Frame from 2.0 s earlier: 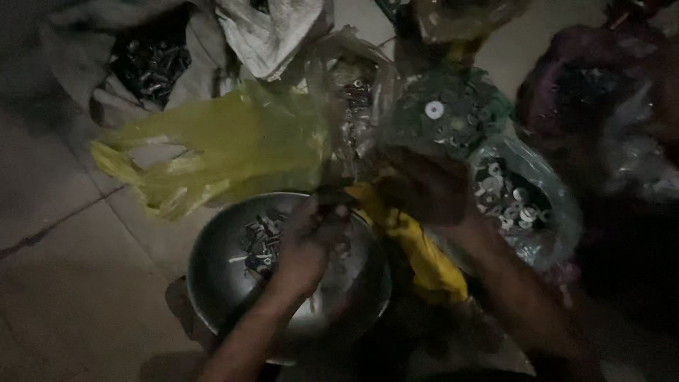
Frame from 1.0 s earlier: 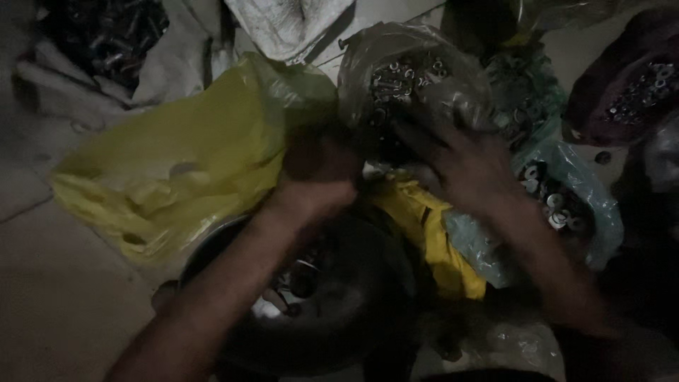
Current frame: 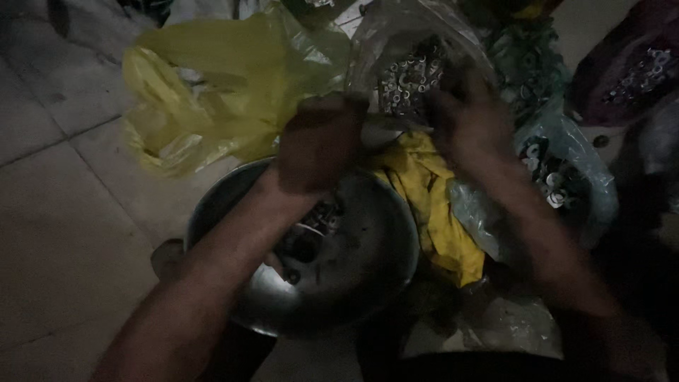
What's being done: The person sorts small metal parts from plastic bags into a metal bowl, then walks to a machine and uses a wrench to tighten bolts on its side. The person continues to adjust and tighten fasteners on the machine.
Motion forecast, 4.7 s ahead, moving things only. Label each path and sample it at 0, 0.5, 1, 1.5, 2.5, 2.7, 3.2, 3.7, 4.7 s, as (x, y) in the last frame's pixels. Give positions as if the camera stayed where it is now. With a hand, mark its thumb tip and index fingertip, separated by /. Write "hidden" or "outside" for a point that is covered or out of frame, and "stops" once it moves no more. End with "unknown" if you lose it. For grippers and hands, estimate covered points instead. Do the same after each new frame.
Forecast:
handful of nuts and washers: hidden hidden hidden (403, 155) (382, 216) (342, 205) (386, 206) hidden hidden
left hand: (387, 140)/(364, 105) (375, 140)/(363, 107) (375, 147)/(383, 109) (419, 165)/(426, 134) (387, 221)/(384, 196) (352, 183)/(351, 185) (390, 210)/(388, 183) unknown
right hand: (433, 111)/(417, 85) (399, 77)/(395, 49) (438, 97)/(426, 99) (428, 151)/(418, 142) (408, 231)/(408, 204) (444, 201)/(460, 185) (425, 225)/(422, 198) unknown

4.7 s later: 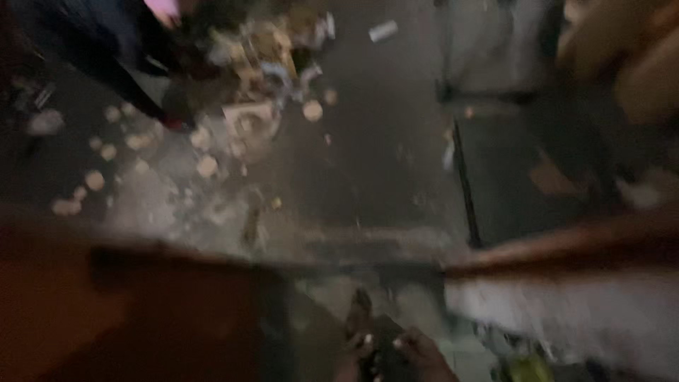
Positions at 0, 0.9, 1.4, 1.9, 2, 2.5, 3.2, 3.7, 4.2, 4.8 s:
handful of nuts and washers: (371, 359) outside outside outside outside outside outside outside outside outside
left hand: (372, 329)/(379, 335) outside outside outside outside outside outside outside outside outside
right hand: (399, 339)/(398, 337) (392, 15)/(393, 30) outside outside outside outside outside outside outside outside

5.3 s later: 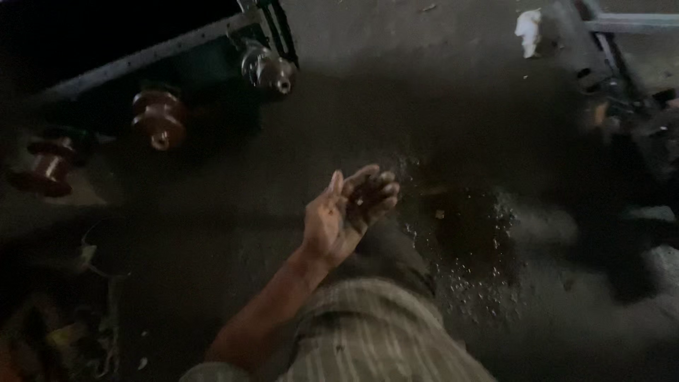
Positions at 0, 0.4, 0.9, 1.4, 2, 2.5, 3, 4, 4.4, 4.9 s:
handful of nuts and washers: (366, 197) outside outside outside outside outside outside outside outside outside
left hand: (334, 172)/(377, 171) outside outside outside outside outside outside outside outside outside
right hand: (436, 320)/(435, 322) outside outside outside outside outside outside outside outside outside

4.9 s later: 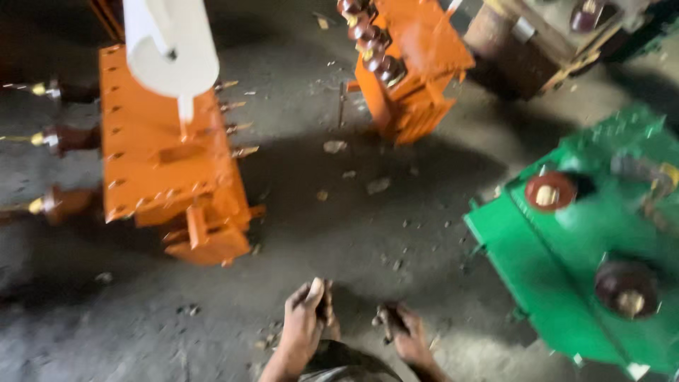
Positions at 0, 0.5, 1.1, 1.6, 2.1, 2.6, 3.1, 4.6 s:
handful of nuts and washers: (321, 303) (362, 33) outside outside outside outside outside outside
left hand: (318, 282)/(328, 287) (362, 22)/(370, 25) outside outside outside outside outside outside
right hand: (386, 315)/(381, 310) (403, 145)/(401, 148) outside outside outside outside outside outside

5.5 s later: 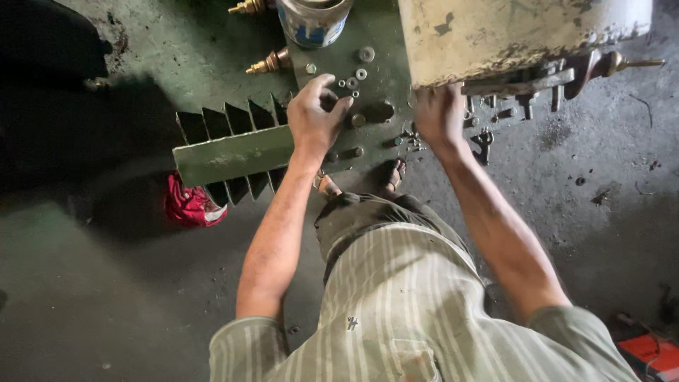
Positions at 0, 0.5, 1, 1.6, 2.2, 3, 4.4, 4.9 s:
long steel ring wrench: hidden hidden (543, 122) (542, 124) (548, 87) (534, 82) (652, 101) (612, 100)
left hand: (348, 101)/(330, 77) (343, 135)/(332, 123) (434, 148)/(430, 141) (450, 121)/(455, 117) (456, 106)/(457, 102) (448, 107)/(448, 101) (438, 137)/(441, 132) (475, 134)/(480, 111)
right hand: (420, 85)/(423, 79) (441, 79)/(448, 76) (494, 143)/(488, 145) (498, 143)/(491, 129) (496, 103)/(501, 91) (481, 104)/(480, 88) (559, 131)/(553, 122) (569, 115)/(562, 110)

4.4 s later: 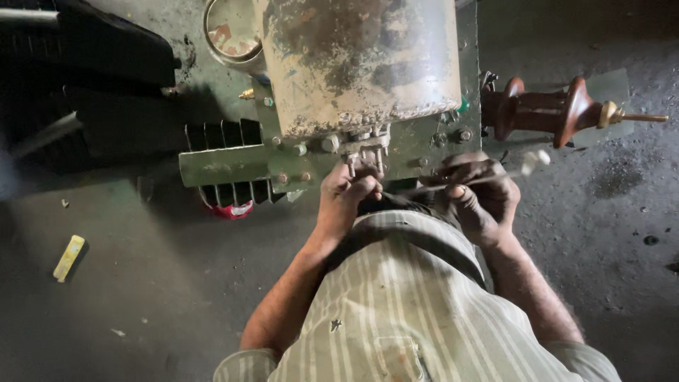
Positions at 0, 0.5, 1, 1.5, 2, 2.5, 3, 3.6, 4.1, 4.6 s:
long steel ring wrench: (465, 183) (462, 172) (458, 159) (449, 156) (473, 202) (431, 192) (456, 160) (446, 152) (445, 158) (432, 158)
left hand: (367, 178)/(372, 173) (379, 182)/(388, 162) (377, 157)/(390, 151) (375, 160)/(384, 157) (373, 177)/(380, 169) (381, 175)/(384, 169) (375, 166)/(387, 159) (378, 163)/(382, 156) (377, 179)/(381, 174) (369, 169)/(368, 165)
right hand: (454, 191)/(456, 181) (482, 175)/(478, 169) (472, 162)/(470, 155) (466, 158)/(461, 150) (444, 211)/(437, 208) (414, 214)/(398, 177) (428, 159)/(422, 155) (427, 169)/(420, 147) (462, 146)/(452, 134) (459, 148)/(442, 133)

